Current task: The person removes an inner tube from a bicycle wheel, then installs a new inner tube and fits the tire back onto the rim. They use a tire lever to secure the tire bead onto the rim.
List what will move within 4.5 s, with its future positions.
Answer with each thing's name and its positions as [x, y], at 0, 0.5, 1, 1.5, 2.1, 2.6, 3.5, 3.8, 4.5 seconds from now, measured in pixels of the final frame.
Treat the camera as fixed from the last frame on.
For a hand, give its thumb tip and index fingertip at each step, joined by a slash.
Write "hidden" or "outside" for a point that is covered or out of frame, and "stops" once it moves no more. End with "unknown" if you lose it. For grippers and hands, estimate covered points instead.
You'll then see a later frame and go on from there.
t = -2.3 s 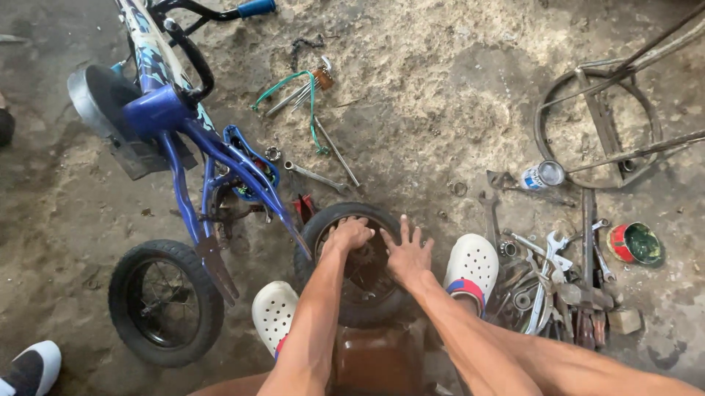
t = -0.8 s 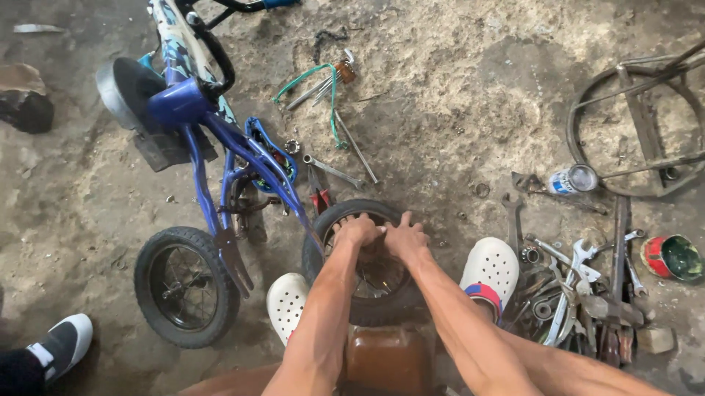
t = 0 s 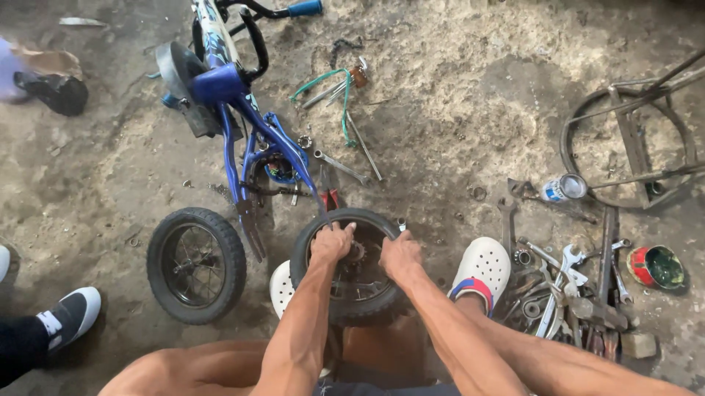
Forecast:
small black bicycle wheel with rusty sprocket: [350, 265] [349, 266] [348, 266] [355, 271] [377, 254] [458, 286] [440, 346] [424, 319] [416, 331]
left hand: [350, 224]/[333, 226] [355, 233]/[340, 227] [347, 228]/[326, 232] [347, 249]/[345, 243] [337, 256]/[316, 246] [431, 291]/[476, 224] [418, 349]/[422, 326] [400, 327]/[411, 300] [395, 347]/[399, 304]
right hand: [384, 259]/[390, 246] [378, 252]/[372, 228] [379, 253]/[380, 236] [395, 249]/[413, 236] [419, 251]/[422, 244] [466, 270]/[479, 251] [463, 365]/[447, 340] [459, 344]/[455, 298] [435, 344]/[431, 301]

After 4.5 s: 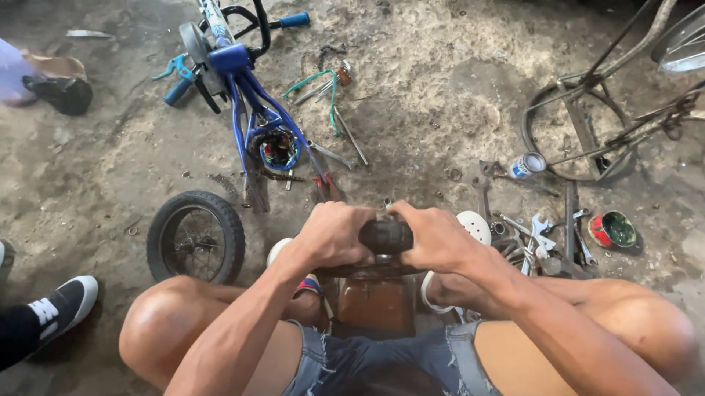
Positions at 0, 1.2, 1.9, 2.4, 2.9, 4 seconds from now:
small black bicycle wheel with rusty sprocket: [382, 249] [404, 293] [397, 292] [372, 291] [388, 293] [373, 253]
left hand: [365, 262]/[367, 229] [408, 298]/[403, 238] [387, 292]/[388, 235] [368, 293]/[378, 232] [389, 289]/[383, 244] [357, 255]/[342, 213]
right hand: [398, 256]/[393, 224] [423, 286]/[428, 275] [413, 285]/[423, 273] [408, 288]/[410, 264] [413, 284]/[421, 275] [413, 261]/[400, 182]

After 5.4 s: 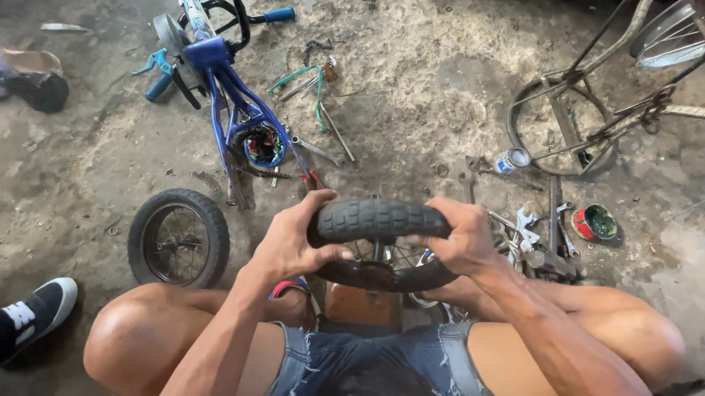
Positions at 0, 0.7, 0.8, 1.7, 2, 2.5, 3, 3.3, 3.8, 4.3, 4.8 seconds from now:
small black bicycle wheel with rusty sprocket: [382, 244] [376, 286] [379, 287] [384, 281] [388, 269] [426, 184] [382, 168] [367, 149] [376, 144] [393, 155] [387, 154]
left hand: [353, 254]/[337, 204] [378, 261]/[368, 234] [378, 256]/[368, 237] [367, 263]/[353, 234] [378, 256]/[363, 232] [373, 193]/[371, 196] [332, 237]/[336, 244] [291, 243]/[294, 244] [318, 204]/[318, 204] [285, 217]/[287, 218] [257, 224]/[259, 220]
right hand: [407, 238]/[419, 215] [381, 255]/[398, 246] [379, 251]/[394, 245] [376, 248]/[381, 228] [409, 214]/[414, 176] [473, 185]/[466, 189] [400, 164]/[406, 151] [381, 137]/[383, 122] [402, 133]/[405, 120] [431, 177]/[435, 179] [442, 197]/[445, 194]

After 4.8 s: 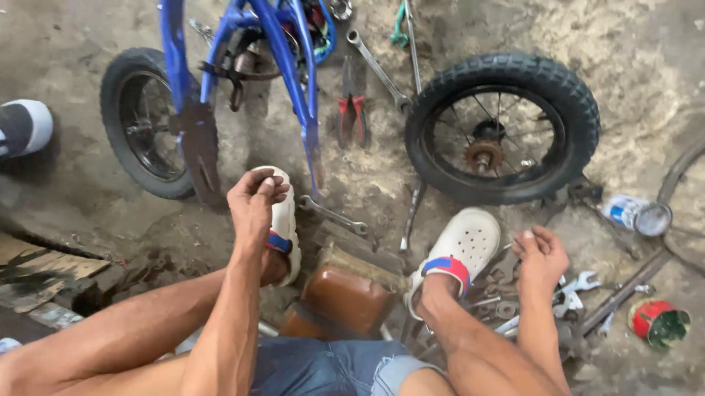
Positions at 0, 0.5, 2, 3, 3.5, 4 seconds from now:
small black bicycle wheel with rusty sprocket: [501, 128] [501, 128] [501, 128] [503, 148] [500, 143] [492, 142]
long metal tire lever: [413, 46] [413, 46] [425, 63] [492, 123] [466, 195] [466, 170]
left hand: [271, 181]/[277, 173] [365, 180]/[369, 176] [419, 96]/[416, 97] [472, 168]/[470, 144] [449, 202]/[464, 189] [467, 155]/[459, 158]
right hand: [529, 239]/[536, 232] [538, 318]/[543, 314] [507, 321]/[512, 323] [540, 193]/[541, 192] [532, 195]/[548, 181] [518, 200]/[526, 187]

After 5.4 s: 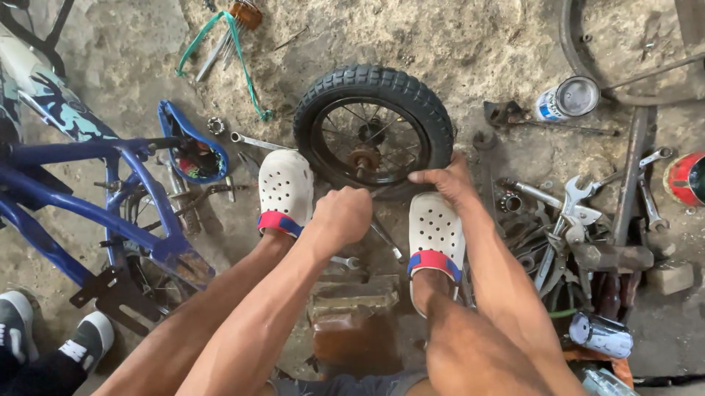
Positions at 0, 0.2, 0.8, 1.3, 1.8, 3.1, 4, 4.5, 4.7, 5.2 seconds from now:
long metal tire lever: [377, 192] [370, 202] [365, 215] [360, 197] [363, 200] [371, 191] [375, 239] [348, 176] [350, 167] [352, 164]
left hand: [355, 210]/[357, 211] [351, 225]/[349, 223] [347, 237]/[346, 236] [342, 214]/[352, 199] [337, 213]/[337, 208] [363, 207]/[358, 213] [354, 248]/[356, 237] [322, 186]/[326, 181] [327, 164]/[332, 161] [330, 147]/[328, 146]
right hand: [413, 178]/[417, 157] [413, 178]/[417, 157] [417, 178]/[418, 157] [423, 176]/[423, 154] [421, 179]/[420, 156] [413, 183]/[414, 163] [430, 162]/[432, 146] [424, 143]/[453, 122] [416, 170]/[430, 150] [415, 170]/[422, 155]

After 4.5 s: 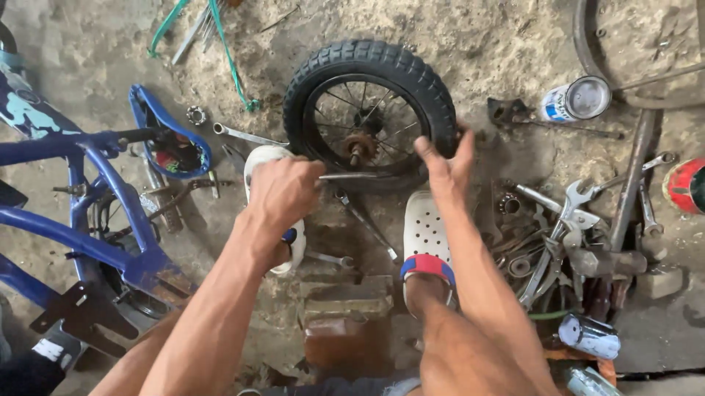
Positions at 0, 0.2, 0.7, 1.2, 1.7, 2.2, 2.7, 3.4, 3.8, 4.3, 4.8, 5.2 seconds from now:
small black bicycle wheel with rusty sprocket: [370, 116] [369, 118] [371, 119] [369, 123] [374, 125] [371, 136] [361, 161] [356, 149] stops
long metal tire lever: [339, 176] [341, 166] [343, 162] [348, 168] [359, 189] [370, 210] [376, 222] [369, 201] [372, 211] [374, 224] [368, 229] [364, 225]
left hand: [312, 187]/[316, 180] [317, 163]/[323, 160] [320, 144]/[318, 143] [327, 145]/[322, 148] [354, 176]/[354, 177] [358, 227]/[352, 221] [369, 240]/[365, 243] [366, 213]/[368, 219] [370, 216]/[375, 223] [371, 243]/[373, 249] [360, 250]/[365, 243] [353, 252]/[356, 237]
right hand: [419, 142]/[449, 120] [410, 169]/[424, 147] [409, 169]/[416, 153] [408, 171]/[414, 159] [411, 174]/[418, 157] [413, 175]/[417, 155] [410, 176]/[411, 154] [401, 175]/[409, 155] [412, 155]/[408, 155] [406, 161]/[409, 163] [408, 165]/[411, 166] [415, 165]/[412, 162]

